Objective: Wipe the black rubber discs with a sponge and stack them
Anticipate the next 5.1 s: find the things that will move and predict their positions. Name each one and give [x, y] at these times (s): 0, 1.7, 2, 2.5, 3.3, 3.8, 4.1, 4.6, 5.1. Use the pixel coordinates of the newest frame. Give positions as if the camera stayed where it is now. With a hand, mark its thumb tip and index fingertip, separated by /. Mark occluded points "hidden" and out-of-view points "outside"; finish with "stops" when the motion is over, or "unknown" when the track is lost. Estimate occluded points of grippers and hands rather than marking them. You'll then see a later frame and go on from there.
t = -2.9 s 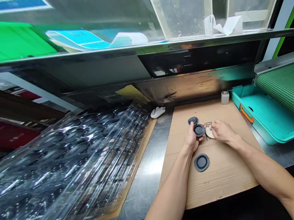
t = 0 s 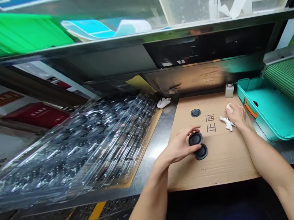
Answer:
black rubber disc: [195, 139] hidden [182, 149] stops
black rubber disc: hidden [262, 83] [216, 120] [208, 113] [211, 116] stops
cream wedge sponge: [229, 108] hidden [232, 107] [215, 112] [212, 108] [217, 108] [219, 109] [213, 117] [216, 113]
left hand: [201, 145]/[202, 128] [276, 83]/[266, 84] [216, 110]/[214, 114] [209, 108]/[212, 108] [208, 111]/[212, 110] [208, 111]/[211, 109] [205, 110]/[210, 110] [208, 110]/[214, 108] [207, 111]/[214, 110]

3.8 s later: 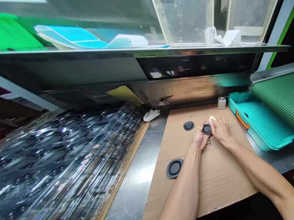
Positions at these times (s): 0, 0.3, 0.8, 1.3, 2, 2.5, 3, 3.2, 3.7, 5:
cream wedge sponge: [212, 120] [215, 122] [210, 130] [212, 125] [211, 122] [211, 126] [215, 118] [222, 120] hidden [232, 124]
small white cloth: [227, 138] [227, 138] [227, 138] [227, 138] [227, 138] [227, 138] [227, 138] [227, 138] [215, 125] [217, 123]
left hand: [202, 124]/[205, 121] [199, 123]/[204, 122] [202, 123]/[209, 121] [201, 124]/[208, 122] [201, 125]/[208, 123] [202, 125]/[208, 123] [201, 125]/[208, 122] [199, 125]/[206, 122] [200, 123]/[206, 120] [201, 126]/[210, 125]
right hand: [211, 126]/[209, 123] [212, 127]/[214, 118] [209, 129]/[207, 128] [211, 125]/[210, 124] [210, 125]/[211, 124] [210, 126]/[213, 124] [216, 119]/[218, 118] [224, 117]/[227, 114] [215, 126]/[215, 127] [215, 122]/[214, 120]

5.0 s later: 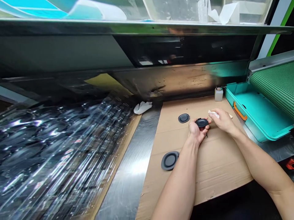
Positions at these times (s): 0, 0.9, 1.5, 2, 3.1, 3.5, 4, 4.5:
black rubber disc: [202, 123] [208, 126] [210, 128] [203, 122] [208, 119] [209, 134] [171, 159] [173, 158]
small white cloth: [213, 114] [208, 121] [212, 122] [216, 113] [217, 116] [216, 116] [215, 118] [214, 118]
left hand: [197, 118]/[206, 117] [205, 120]/[209, 123] [207, 120]/[211, 124] [201, 119]/[210, 117] [213, 118]/[209, 118] [209, 124]/[206, 122] [183, 161]/[179, 144] [174, 154]/[178, 145]
right hand: [211, 113]/[210, 112] [208, 121]/[208, 123] [211, 122]/[212, 126] [216, 112]/[215, 116] [215, 116]/[216, 120] [215, 115]/[216, 119] [212, 118]/[212, 121] [212, 118]/[213, 122]

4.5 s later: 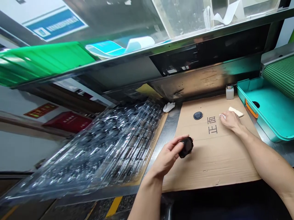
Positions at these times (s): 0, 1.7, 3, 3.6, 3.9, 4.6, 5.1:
black rubber disc: [186, 147] [180, 150] stops
black rubber disc: hidden [220, 110] hidden [208, 118] [207, 117] [211, 117] [212, 119]
cream wedge sponge: [236, 112] [236, 112] [208, 116] [210, 112] [210, 114] [212, 113] [213, 124]
small white cloth: [222, 116] hidden [230, 125] stops
left hand: [185, 143]/[190, 137] [227, 107]/[219, 102] [207, 113]/[214, 110] [205, 113]/[211, 111] [203, 111]/[210, 109] [207, 112]/[213, 110] [209, 113]/[215, 113]

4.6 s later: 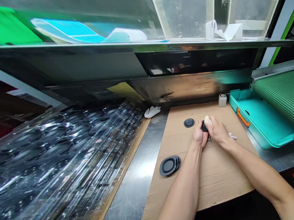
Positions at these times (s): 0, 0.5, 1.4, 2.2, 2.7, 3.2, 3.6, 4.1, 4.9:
cream wedge sponge: [208, 122] [210, 134] [208, 119] [219, 119] [229, 122] stops
small white cloth: [232, 136] [232, 136] [232, 136] [232, 136] [209, 124] [209, 127] [215, 122] [220, 117] [213, 126]
left hand: [199, 120]/[206, 118] [201, 121]/[208, 121] [200, 122]/[205, 122] [195, 122]/[203, 120] [199, 121]/[204, 120] [203, 122]/[209, 120] [202, 122]/[208, 121] [196, 121]/[204, 119] [203, 120]/[210, 127]
right hand: [206, 126]/[206, 122] [209, 129]/[208, 130] [207, 122]/[208, 121] [220, 115]/[223, 113] [210, 125]/[210, 125] [209, 127]/[208, 126] [210, 124]/[209, 123] [218, 118]/[215, 118] [210, 125]/[210, 127]

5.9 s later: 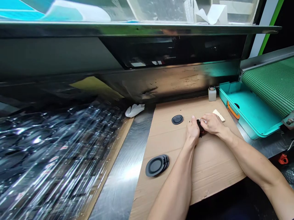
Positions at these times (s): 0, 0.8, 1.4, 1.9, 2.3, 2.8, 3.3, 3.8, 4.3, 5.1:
black rubber disc: [200, 127] [199, 126] [202, 128] [193, 125] [197, 123] [194, 122] [190, 121] [191, 121] [202, 119] [196, 125]
cream wedge sponge: [219, 115] [219, 115] [219, 115] [219, 115] [219, 115] [219, 115] [205, 117] [192, 119] [213, 114] [213, 115]
small white cloth: [201, 121] [200, 121] [203, 123] [202, 115] [199, 119] [189, 124] [206, 134] stops
left hand: [193, 117]/[201, 124] [193, 120]/[200, 121] [196, 119]/[205, 123] [187, 120]/[199, 119] [189, 117]/[200, 117] [189, 117]/[196, 115] [186, 116]/[191, 114] [188, 116]/[194, 114] [210, 121]/[194, 107] [199, 127]/[197, 122]
right hand: [202, 121]/[202, 124] [201, 121]/[199, 122] [203, 123]/[203, 126] [204, 116]/[202, 117] [200, 118]/[200, 118] [196, 125]/[195, 126] [205, 116]/[208, 115] [195, 126]/[192, 123] [213, 115]/[212, 112] [213, 115]/[212, 112]

